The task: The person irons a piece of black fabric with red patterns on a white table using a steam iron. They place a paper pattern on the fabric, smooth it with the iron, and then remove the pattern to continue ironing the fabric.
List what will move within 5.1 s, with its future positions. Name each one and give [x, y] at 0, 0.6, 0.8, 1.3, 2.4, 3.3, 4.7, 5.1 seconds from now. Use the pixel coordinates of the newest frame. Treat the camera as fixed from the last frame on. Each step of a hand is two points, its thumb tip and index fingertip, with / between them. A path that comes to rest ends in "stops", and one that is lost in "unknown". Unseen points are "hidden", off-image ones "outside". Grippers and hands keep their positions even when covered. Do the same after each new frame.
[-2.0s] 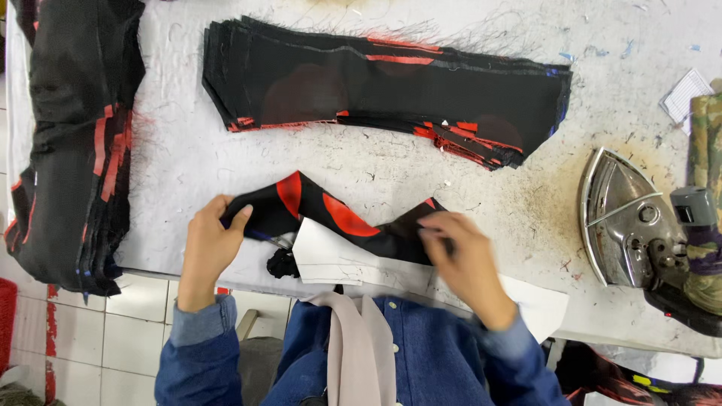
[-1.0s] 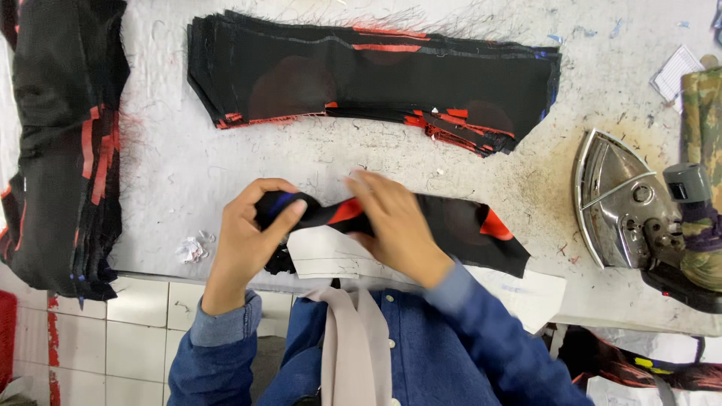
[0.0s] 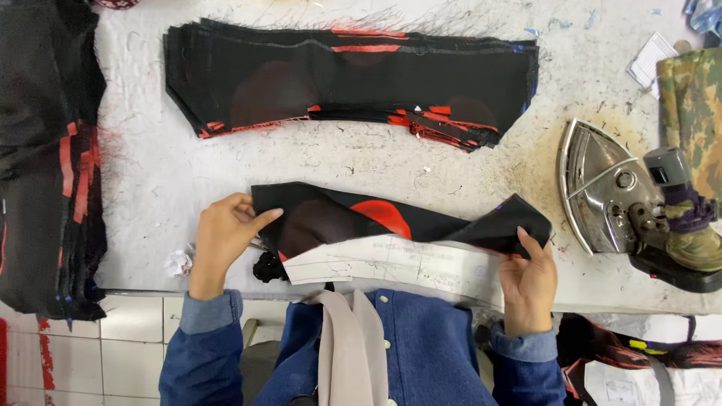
black fabric piece with red circles: [397, 222] [396, 189] [380, 192] [381, 191] [372, 189] stops
steam iron: [618, 197] [618, 197] [618, 197] [618, 197] [371, 197] [606, 182] stops
left hand: [280, 215]/[259, 209] [255, 167]/[255, 166] [234, 180]/[236, 165] [245, 162]/[236, 165] [236, 168]/[224, 180] [222, 164]/[219, 177] [312, 247]/[293, 231] [309, 257]/[285, 233]
right hand: [526, 232]/[534, 221] [534, 195]/[528, 204] [517, 191]/[519, 198] [550, 192]/[558, 192] [322, 232]/[347, 208] [628, 153]/[659, 142] [437, 239]/[416, 220] [413, 242]/[402, 235]

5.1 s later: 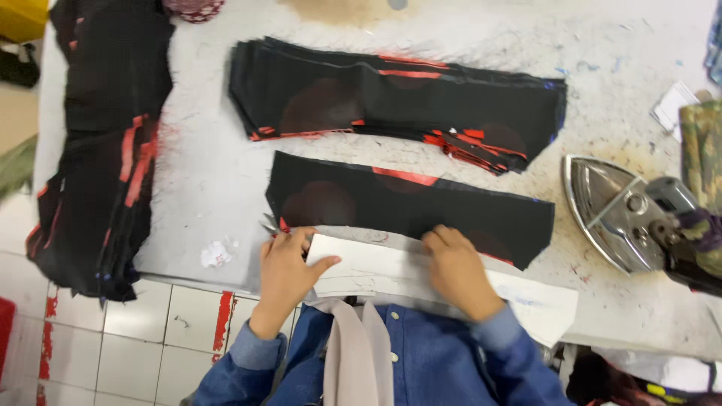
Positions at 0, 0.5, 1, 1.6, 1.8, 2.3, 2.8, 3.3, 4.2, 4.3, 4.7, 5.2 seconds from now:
white paper pattern: [429, 276] [428, 276] [423, 281] [430, 230] [408, 207] [408, 209] [406, 208] [406, 206] [404, 206] [412, 208] stops
left hand: [337, 262]/[316, 237] [327, 265]/[308, 264] [306, 266]/[290, 262] [292, 217]/[284, 221] [290, 189]/[280, 189] [297, 188]/[284, 189] [296, 187]/[284, 186] [294, 190]/[283, 186] [288, 191]/[272, 185] [294, 188]/[277, 185] [309, 203]/[303, 189] [337, 227]/[340, 204]
right hand: [437, 258]/[426, 249] [498, 315]/[537, 283] [506, 316]/[563, 293] [565, 254]/[572, 251] [531, 230]/[536, 243] [532, 228]/[536, 236] [531, 226]/[536, 235] [495, 266]/[508, 247] [493, 264]/[499, 246] [498, 270]/[505, 250] stops

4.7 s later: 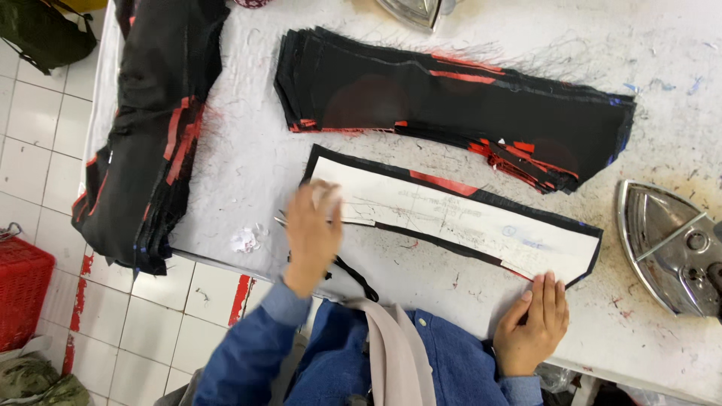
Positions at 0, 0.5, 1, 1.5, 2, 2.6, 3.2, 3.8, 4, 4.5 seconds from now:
red-handled thread snips with black cord: [283, 220] [283, 220] [283, 220] [398, 277] [522, 302] [498, 289] [497, 278] [491, 278] [492, 287] [375, 250]
left hand: [341, 200]/[337, 185] [365, 227]/[372, 204] [339, 238]/[282, 204] [385, 268]/[389, 271] [507, 257]/[517, 256] [497, 259]/[521, 259] [500, 259]/[522, 259] [499, 257]/[522, 258] [503, 254]/[529, 252] [373, 217]/[389, 196]
right hand: [530, 294]/[540, 275] [531, 295]/[541, 275] [541, 306]/[574, 293] [458, 300]/[448, 258] [515, 302]/[492, 300] [507, 288]/[487, 291] [507, 273]/[489, 281] [502, 271]/[485, 282] [509, 283]/[485, 291] [383, 247]/[367, 264]

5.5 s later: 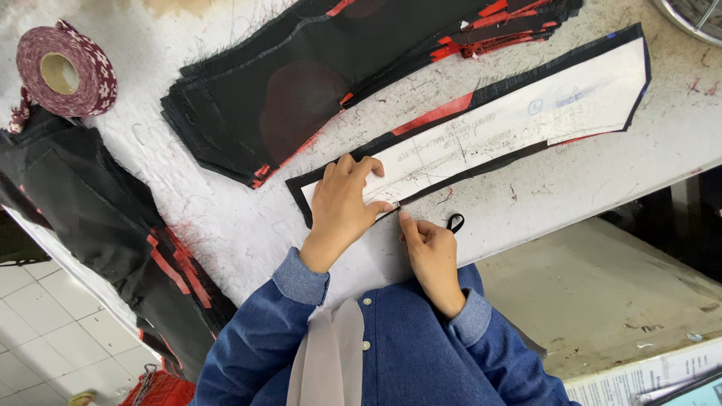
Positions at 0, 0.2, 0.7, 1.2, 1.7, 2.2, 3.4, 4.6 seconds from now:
black fabric piece with red circles: [463, 105] [463, 105] [463, 105] [463, 105] [437, 121] [430, 124] stops
steam iron: [694, 16] [694, 16] [694, 16] [694, 16] [694, 16] [694, 16] [582, 147] [546, 160]
red-handled thread snips with black cord: [403, 223] [403, 222] [405, 232] [385, 293] stops
left hand: [386, 208]/[379, 177] [386, 208]/[379, 177] [377, 198]/[377, 174] [491, 184]/[494, 171] [528, 153]/[503, 152] [520, 147]/[495, 151] [494, 180]/[450, 151] [444, 186]/[418, 181]
right hand: [405, 216]/[400, 242] [405, 215]/[404, 242] [391, 255]/[408, 225] [543, 167]/[545, 146] [539, 139]/[537, 143] [682, 30]/outside [564, 199]/[601, 166] [519, 218]/[568, 186]

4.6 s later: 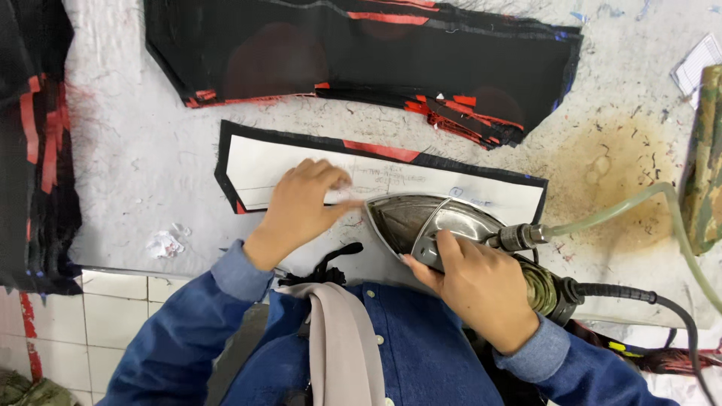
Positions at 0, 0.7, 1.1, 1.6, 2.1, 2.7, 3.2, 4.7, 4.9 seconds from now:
steam iron: [449, 235] [502, 222] [426, 232] [449, 215] [394, 223] [384, 195] [473, 200] [646, 207] [646, 207]
white paper pattern: [381, 180] [381, 180] [381, 180] [381, 180] [381, 180] [381, 180] [381, 180] [387, 171] [405, 169]
left hand: [363, 204]/[346, 188] [351, 203]/[331, 189] [332, 181]/[329, 179] [330, 204]/[317, 202] [312, 193]/[305, 184] [256, 197]/[253, 185] [323, 196]/[299, 172] [264, 200]/[227, 172] [272, 206]/[230, 171]
right hand: [404, 260]/[451, 254] [503, 245]/[518, 224] [374, 265]/[419, 256] [414, 232]/[451, 215] [348, 262]/[381, 242] [322, 210]/[370, 201] [456, 193]/[495, 199] [421, 188]/[443, 165] [431, 182]/[448, 165]

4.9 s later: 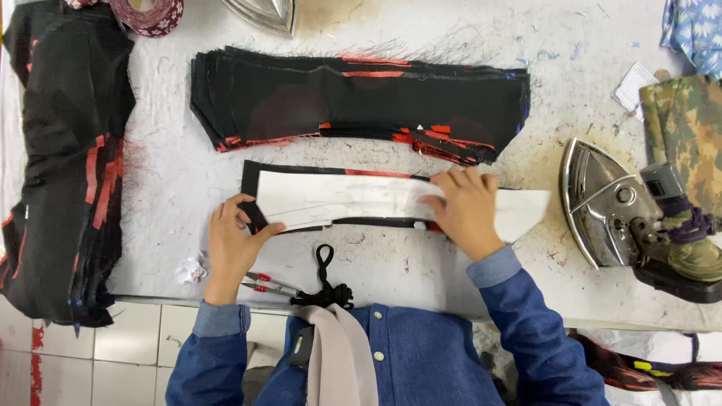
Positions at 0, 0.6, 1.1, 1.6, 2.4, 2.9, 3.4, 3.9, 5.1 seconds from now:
black fabric piece with red circles: [380, 175] [380, 175] [384, 197] [375, 91] [362, 100] stops
white paper pattern: [400, 197] [422, 278] [408, 266] stops
black fabric piece with red circles: hidden hidden hidden hidden [48, 166] [227, 205] [359, 263] [377, 242] [410, 216]
left hand: [285, 230]/[250, 202] [279, 202]/[243, 187] [272, 183]/[260, 199] [244, 84]/[221, 87] [55, 218]/[46, 209] [332, 236]/[318, 203] [359, 294]/[364, 279] [369, 274]/[350, 283] [343, 223]/[320, 216]
right hand: [422, 201]/[434, 185] [464, 273]/[453, 254] [509, 204]/[518, 205] [512, 100]/[518, 102] [508, 130]/[508, 118] [382, 208]/[388, 155] [423, 282]/[448, 275] [467, 240]/[458, 233] [631, 203]/[681, 186]

